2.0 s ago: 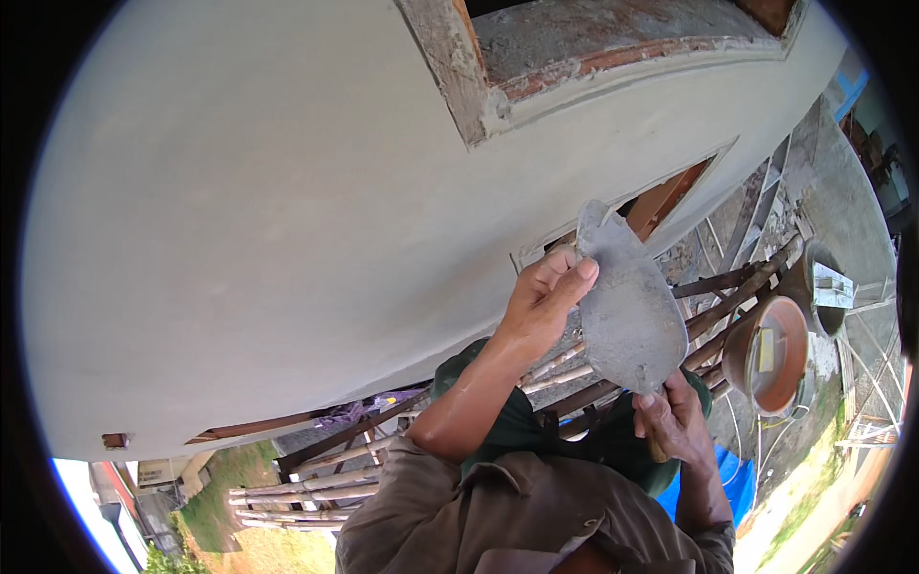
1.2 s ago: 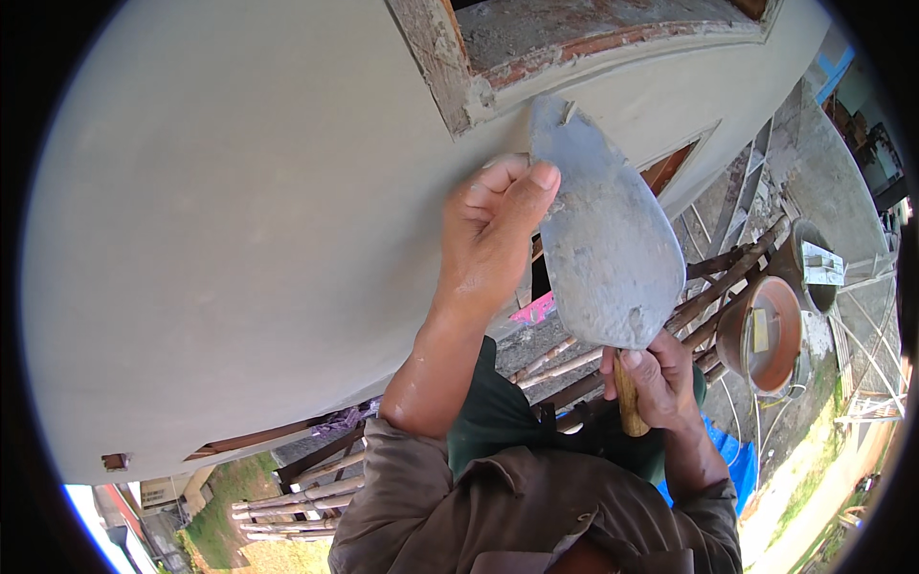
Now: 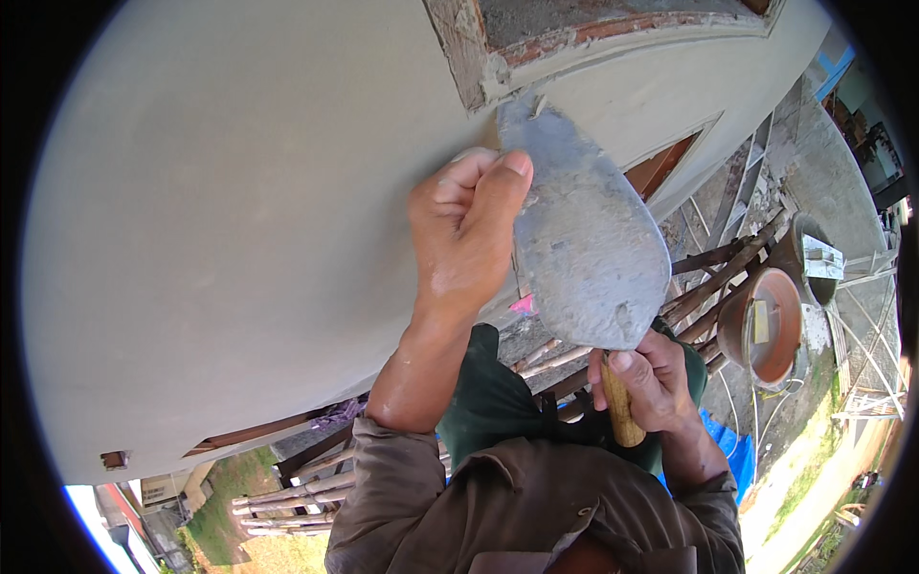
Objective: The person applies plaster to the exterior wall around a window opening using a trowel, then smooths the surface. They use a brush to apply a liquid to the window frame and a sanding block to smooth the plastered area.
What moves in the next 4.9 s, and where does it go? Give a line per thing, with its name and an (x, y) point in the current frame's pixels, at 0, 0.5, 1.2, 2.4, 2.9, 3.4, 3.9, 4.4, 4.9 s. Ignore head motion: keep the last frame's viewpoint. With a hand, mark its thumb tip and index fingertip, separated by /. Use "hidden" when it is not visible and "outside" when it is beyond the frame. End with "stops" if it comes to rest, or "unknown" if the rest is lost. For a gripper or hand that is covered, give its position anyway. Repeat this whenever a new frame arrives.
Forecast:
steel trowel with wooden handle: (586, 244) (566, 258) (603, 236) (664, 311) (665, 326) (698, 353) (784, 348) (768, 355) (812, 337)
left hand: (515, 154)/(520, 199) (486, 166)/(491, 210) (535, 130)/(533, 185) (561, 182)/(591, 216) (587, 339)/(569, 313) (559, 388)/(545, 375) (751, 317)/(757, 299) (721, 339)/(719, 340) (742, 290)/(729, 310)
right hand: (621, 352)/(594, 362) (601, 364)/(573, 361) (626, 344)/(604, 342) (700, 381)/(692, 362) (671, 347)/(671, 360) (709, 389)/(713, 386) (779, 394)/(787, 381) (776, 384)/(774, 388) (799, 390)/(805, 386)

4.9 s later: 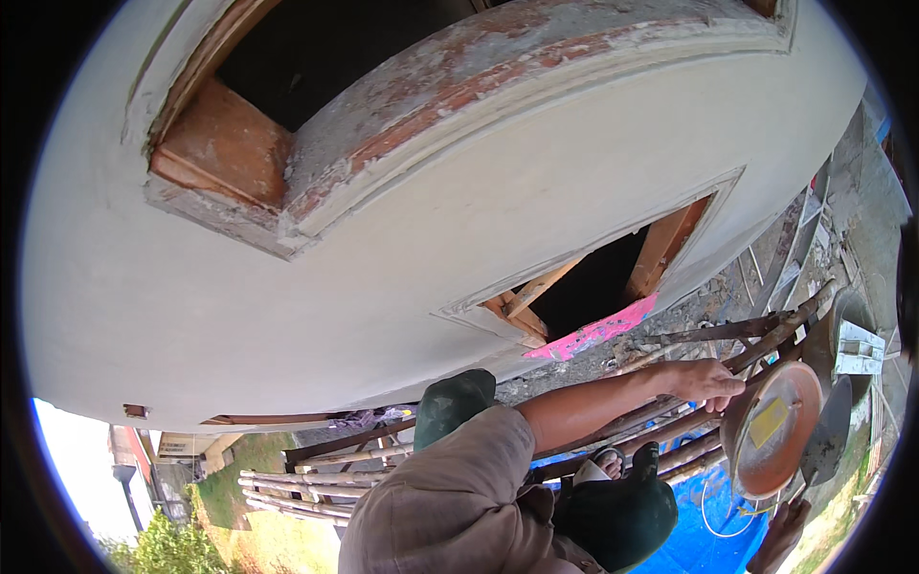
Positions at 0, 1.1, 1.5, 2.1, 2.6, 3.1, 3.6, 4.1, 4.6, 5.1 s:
steel trowel with wooden handle: (824, 442) (718, 384) (779, 312) (640, 84) (256, 12) (227, 14) (237, 8) (235, 1) (200, 17) outside
left hand: (740, 390)/(722, 408) (599, 403)/(597, 390) (578, 451)/(600, 411) (286, 334)/(306, 285) (88, 212)/(193, 178) (88, 188)/(179, 162) (85, 189)/(178, 169) (96, 168)/(185, 156) (89, 185)/(175, 170) (122, 122)/(236, 117)
right hand: (790, 504)/(801, 498) (704, 439)/(714, 441) (741, 402)/(747, 396) (766, 318)/(837, 277) (757, 235)/(861, 119) unknown

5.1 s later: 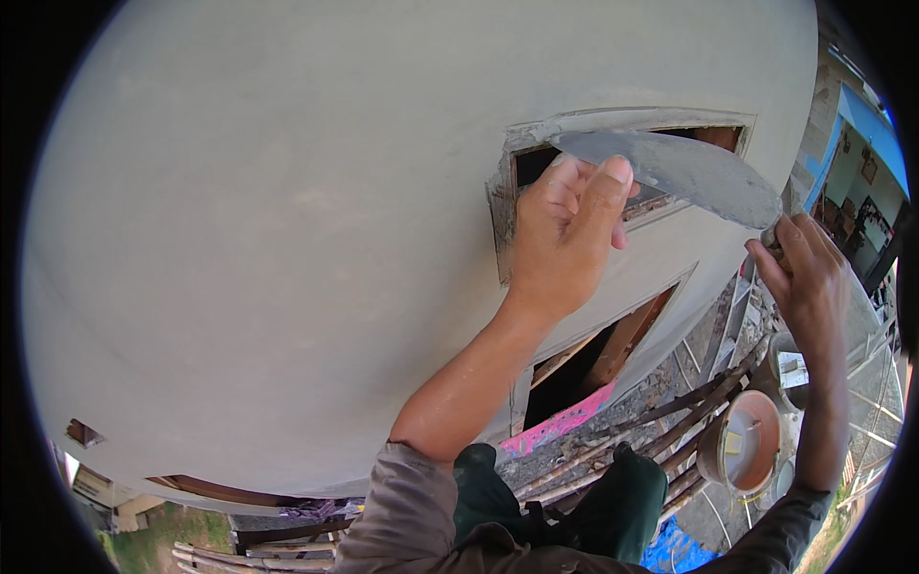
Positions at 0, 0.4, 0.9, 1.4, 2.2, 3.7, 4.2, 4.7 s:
steel trowel with wooden handle: (692, 174) (667, 166) (666, 161) (660, 275) (548, 275) (558, 275) (553, 272) (556, 281)
left hand: (617, 156)/(620, 192) (586, 152)/(587, 188) (584, 146)/(588, 181) (607, 243)/(614, 254) (612, 357)/(536, 222) (615, 363)/(544, 225) (621, 360)/(518, 211) (614, 365)/(531, 230)
right hand: (756, 252)/(777, 224) (739, 245)/(764, 217) (741, 231)/(763, 207) (685, 352)/(700, 324) (577, 374)/(584, 334) (584, 378)/(583, 344) (576, 371)/(577, 338) (580, 381)/(581, 348)

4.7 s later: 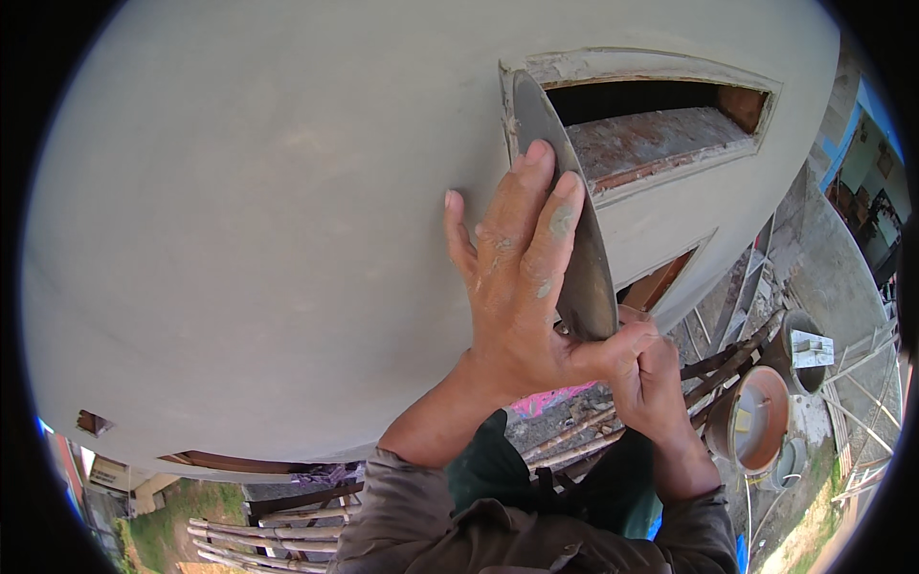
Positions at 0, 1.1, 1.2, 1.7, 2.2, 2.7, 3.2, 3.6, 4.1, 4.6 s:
steel trowel with wooden handle: (583, 235) (591, 245) (617, 244) (708, 132) (698, 118) (712, 122) (716, 127) (701, 111) stops
left hand: (646, 332)/(559, 174) (640, 326)/(584, 182) (645, 332)/(615, 206) (695, 145)/(641, 85) (641, 94)/(613, 60) (646, 93)/(615, 65) (646, 102)/(632, 85) (638, 110)/(599, 48) (638, 108)/(599, 51) (636, 110)/(606, 58)
right hand: (604, 347)/(606, 311) (608, 348)/(610, 318) (637, 356)/(644, 328) (749, 241)/(775, 214) (760, 224)/(788, 197) (781, 223)/(805, 197) (791, 223)/(814, 198) (779, 219)/(804, 190) stops

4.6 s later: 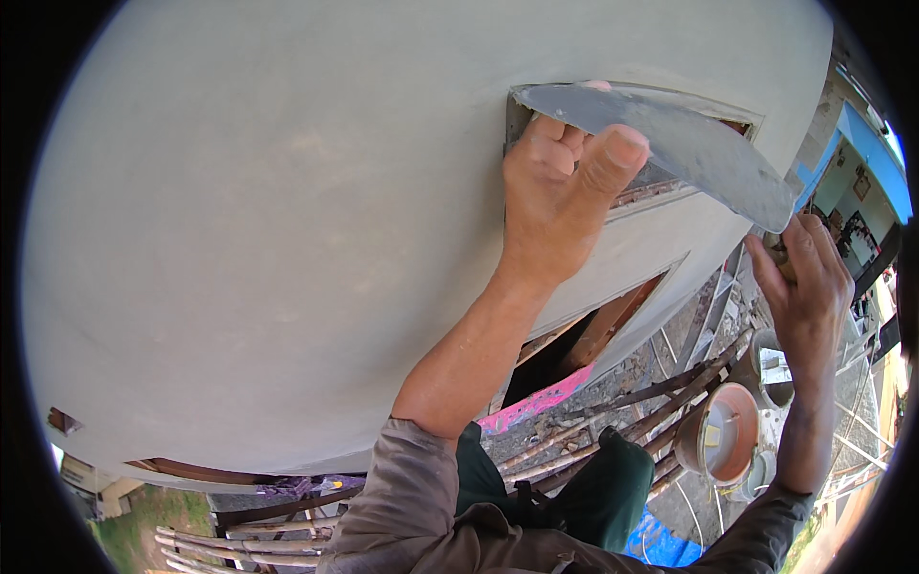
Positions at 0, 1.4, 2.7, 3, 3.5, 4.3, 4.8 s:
steel trowel with wooden handle: (686, 146) (703, 157) (706, 141) (716, 159) (676, 280) (575, 260) (575, 252)
left hand: (633, 146)/(604, 90) (665, 159)/(640, 113) (664, 139)/(644, 106) (682, 149)/(666, 138) (641, 261)/(648, 217) (521, 219)/(514, 207) (517, 212)/(516, 206)
right hand: (754, 245)/(780, 221) (767, 249)/(789, 221) (767, 231)/(792, 215) (774, 251)/(797, 237) (697, 360)/(713, 328) (607, 364)/(599, 316) (612, 359)/(604, 311)

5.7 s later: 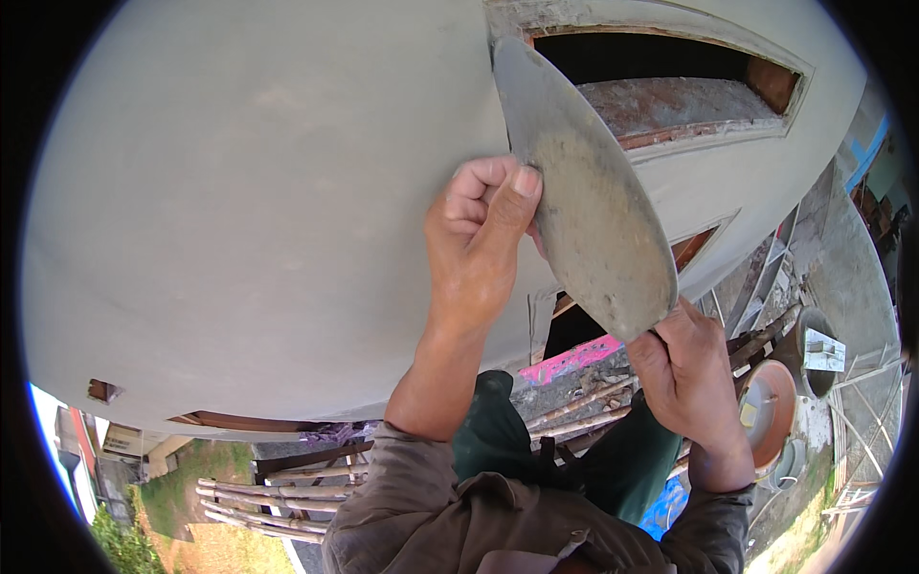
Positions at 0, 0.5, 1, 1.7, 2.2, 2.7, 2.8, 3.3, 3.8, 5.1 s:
steel trowel with wooden handle: (597, 212) (608, 244) (597, 233) (606, 253) (598, 225) (588, 259) (588, 271) (594, 306) (584, 282) (659, 304)
left hand: (524, 174)/(532, 171) (546, 214)/(554, 211) (527, 199)/(540, 199) (541, 224)/(550, 222) (527, 191)/(537, 192) (530, 231)/(539, 227) (533, 241)/(542, 238) (548, 280)/(555, 276) (532, 251)/(542, 250) (613, 250)/(616, 268)
right hand: (634, 339)/(628, 279) (640, 359)/(633, 311) (635, 346)/(627, 287) (634, 366)/(628, 318) (633, 344)/(624, 292) (621, 363)/(613, 311) (618, 365)/(613, 315) (620, 389)/(616, 348) (624, 372)/(614, 326) (656, 382)/(649, 371)

